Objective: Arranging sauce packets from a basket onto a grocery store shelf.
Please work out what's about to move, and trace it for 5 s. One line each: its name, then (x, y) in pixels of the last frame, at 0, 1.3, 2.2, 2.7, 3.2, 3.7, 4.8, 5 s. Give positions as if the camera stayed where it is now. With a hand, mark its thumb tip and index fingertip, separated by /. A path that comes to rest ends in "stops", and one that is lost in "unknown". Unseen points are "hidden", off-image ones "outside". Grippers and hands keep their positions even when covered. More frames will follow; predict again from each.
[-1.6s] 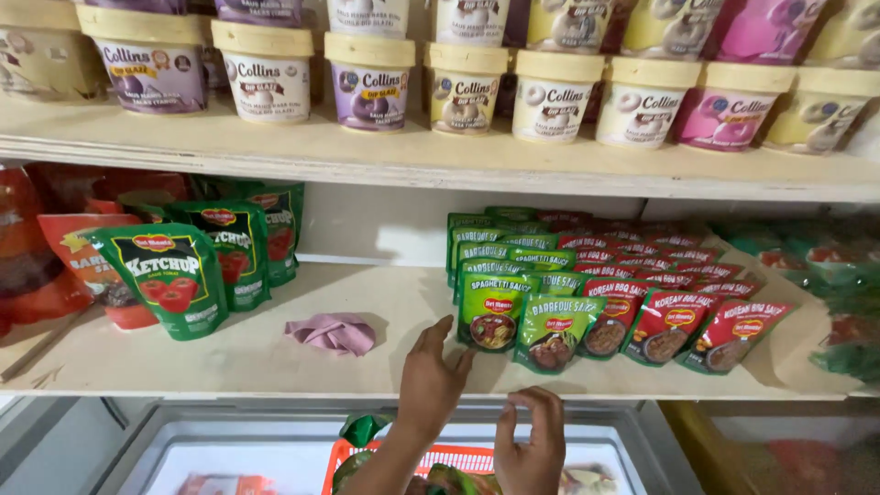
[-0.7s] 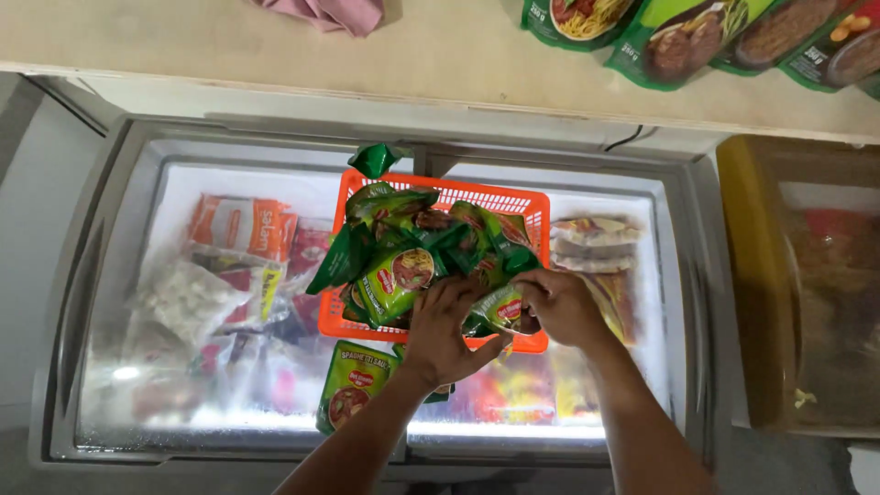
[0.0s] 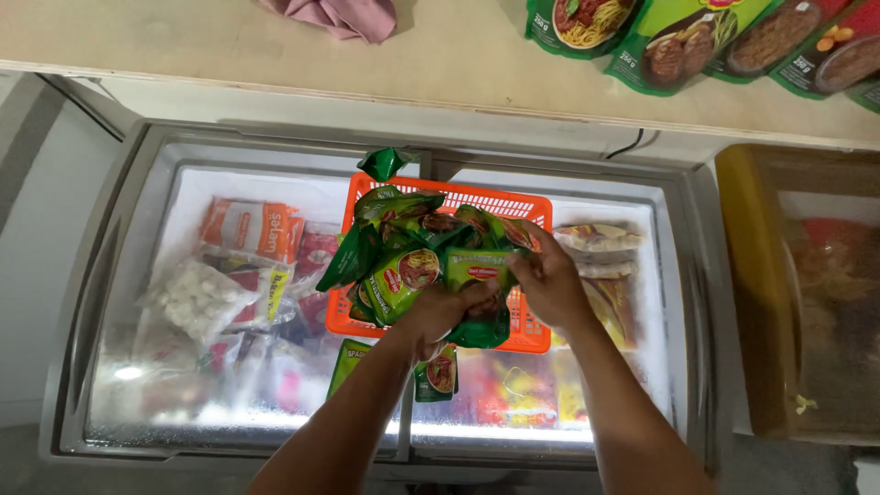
green barbeque sauce pouch: (481, 286) (482, 289) (497, 279) (568, 78) outside (546, 5) outside outside
green barbeque sauce pouch: (683, 41) (683, 41) (683, 41) (683, 41) (683, 41) (683, 41) outside outside
left hand: (499, 287)/(497, 296) (491, 331)/(495, 305) (500, 331)/(500, 306) (535, 179)/(520, 144) (521, 90)/(515, 55) (519, 78)/(510, 54) (549, 47)/(525, 20) (538, 48)/(510, 32)
right hand: (509, 264)/(518, 226) (523, 260)/(500, 264) (536, 234)/(513, 232) (634, 34)/(600, 41) outside (565, 78)/(558, 81) (610, 99)/(628, 73) (634, 87)/(676, 51)

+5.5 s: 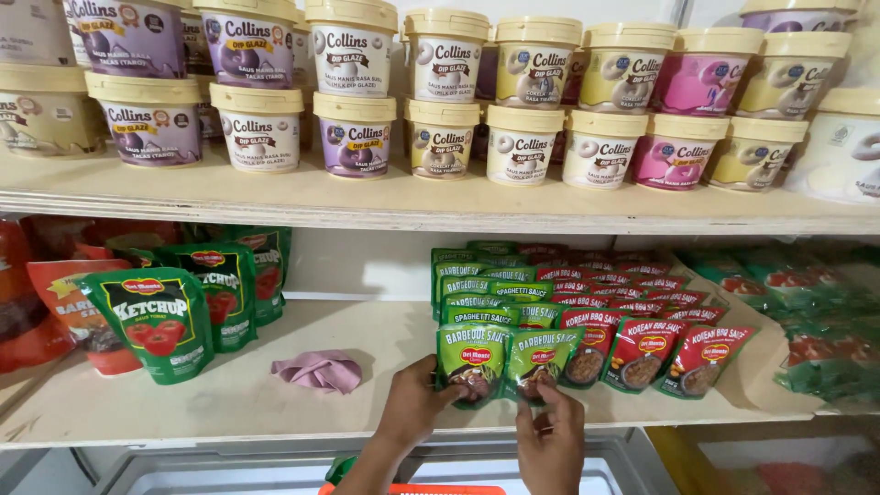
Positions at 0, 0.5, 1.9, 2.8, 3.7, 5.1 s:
pink cloth: (318, 371) (318, 371) (318, 371) (318, 371) (318, 371) (194, 432)
left hand: (464, 390)/(458, 371) (451, 398)/(442, 369) (418, 471)/(423, 451) outside outside (193, 456)/(191, 453)
right hand: (520, 407)/(541, 385) (515, 400)/(545, 392) (499, 451)/(513, 453) outside outside outside

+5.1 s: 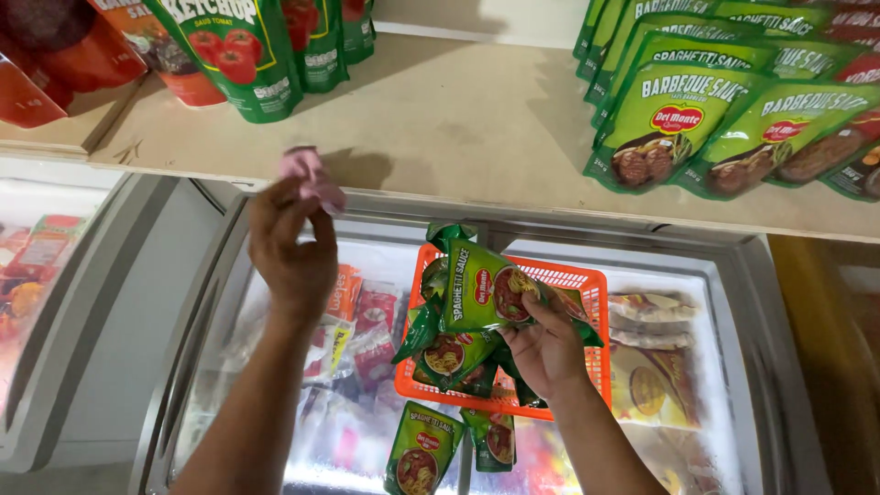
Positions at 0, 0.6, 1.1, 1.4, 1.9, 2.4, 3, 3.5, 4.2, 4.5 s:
pink cloth: (312, 179) (391, 293) stops
green spaghetti sauce pouch: (488, 290) (463, 292) (490, 312) (501, 310) (508, 307) (500, 315) (501, 364) (507, 344) (509, 212) (480, 96)
left hand: (317, 202)/(316, 199) (473, 306)/(453, 287) (507, 327)/(490, 305) (506, 355)/(508, 299) (480, 335)/(502, 307) (490, 340)/(466, 313) (483, 324)/(486, 336) (507, 332)/(515, 331) (508, 275)/(514, 238) (484, 149)/(480, 125)
right hand: (532, 296)/(531, 283) (514, 329)/(507, 312) (521, 355)/(514, 336) (531, 344)/(533, 327) (525, 352)/(519, 314) (525, 342)/(527, 331) (523, 319)/(509, 313) (536, 305)/(521, 307) (554, 146)/(531, 157) (509, 147)/(538, 111)

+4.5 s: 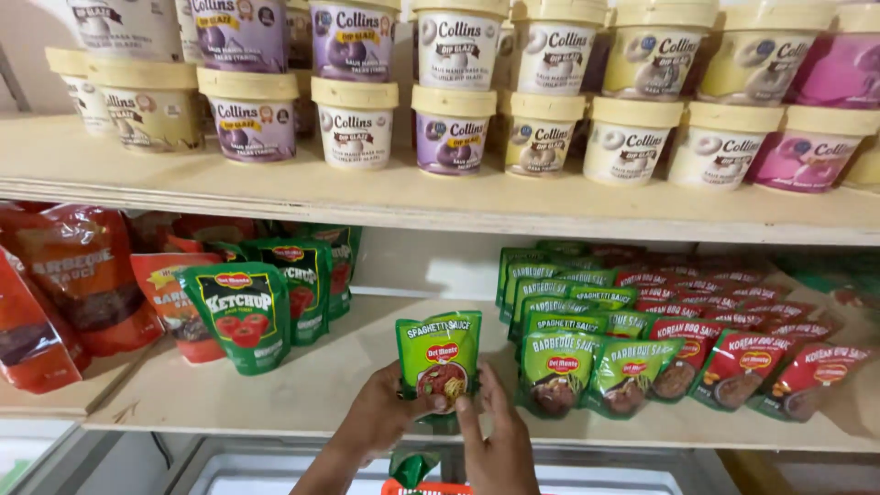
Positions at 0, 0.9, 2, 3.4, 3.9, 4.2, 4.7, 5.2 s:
green spaghetti sauce pouch: (440, 363) (462, 274) (482, 272) (484, 265) stops
left hand: (447, 403)/(442, 380) (456, 289)/(444, 273) (476, 278)/(451, 255) outside outside outside outside outside
right hand: (467, 398)/(487, 365) (430, 400)/(456, 362) (445, 384)/(452, 366) outside outside outside outside outside

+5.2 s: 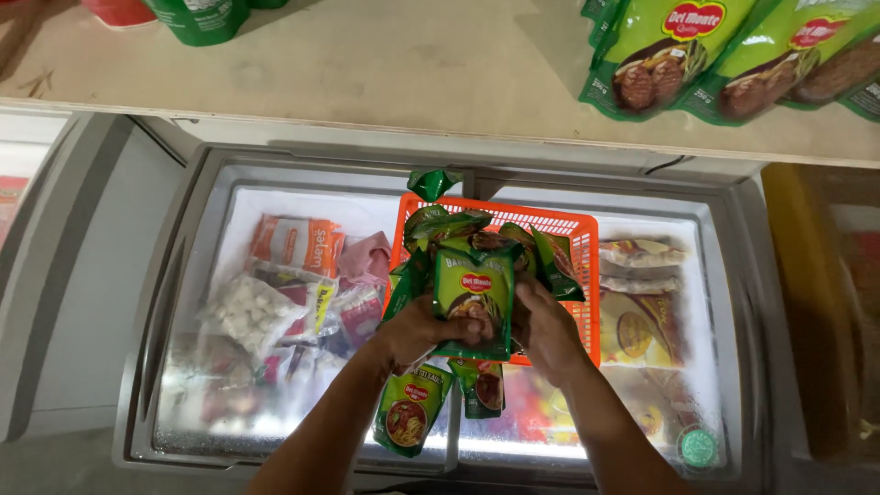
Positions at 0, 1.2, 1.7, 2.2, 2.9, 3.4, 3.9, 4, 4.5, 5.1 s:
green barbeque sauce pouch: (474, 297) (476, 181) (443, 2) outside outside outside outside stops
green barbeque sauce pouch: hidden hidden hidden hidden hidden hidden hidden hidden (457, 279) (482, 262)
left hand: (477, 331)/(483, 313) (479, 234)/(488, 206) (450, 25)/(447, 0) outside outside outside (509, 119)/(511, 102) (505, 192)/(505, 176) (480, 315)/(478, 309) (502, 297)/(476, 257)
right hand: (521, 296)/(512, 265) (517, 107)/(496, 80) (468, 119)/(499, 58) (447, 125)/(463, 90) (460, 113)/(464, 99) (460, 112)/(463, 98) (498, 211)/(501, 180) (508, 232)/(509, 202) (492, 261)/(490, 244) (523, 284)/(539, 265)

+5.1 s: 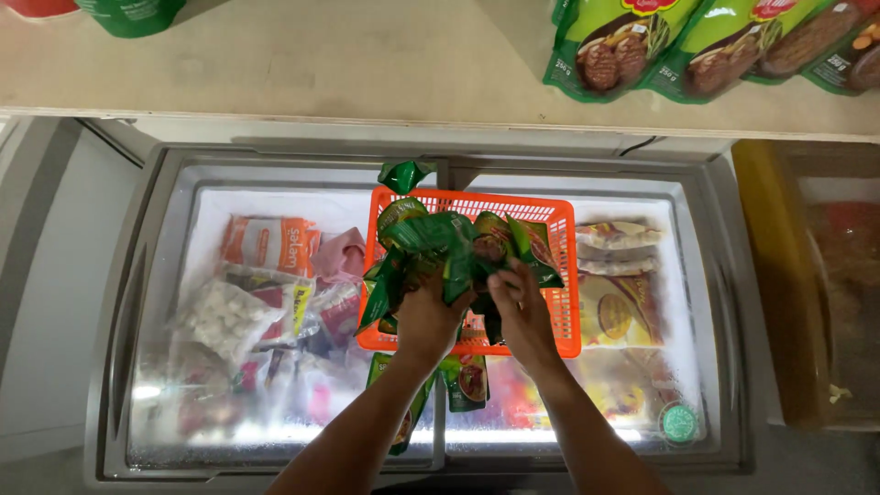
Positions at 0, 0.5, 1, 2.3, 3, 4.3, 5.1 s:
green barbeque sauce pouch: (454, 261) (475, 292) (466, 288) outside outside outside hidden
left hand: (475, 296)/(448, 256) (485, 326)/(483, 313) (475, 315)/(475, 308) outside outside (465, 257)/(470, 238) (444, 283)/(423, 249)
right hand: (495, 282)/(511, 262) (507, 259)/(467, 271) (490, 243)/(468, 247) (418, 130)/(425, 91) (426, 106)/(422, 92) (467, 272)/(470, 251) (470, 268)/(465, 249)

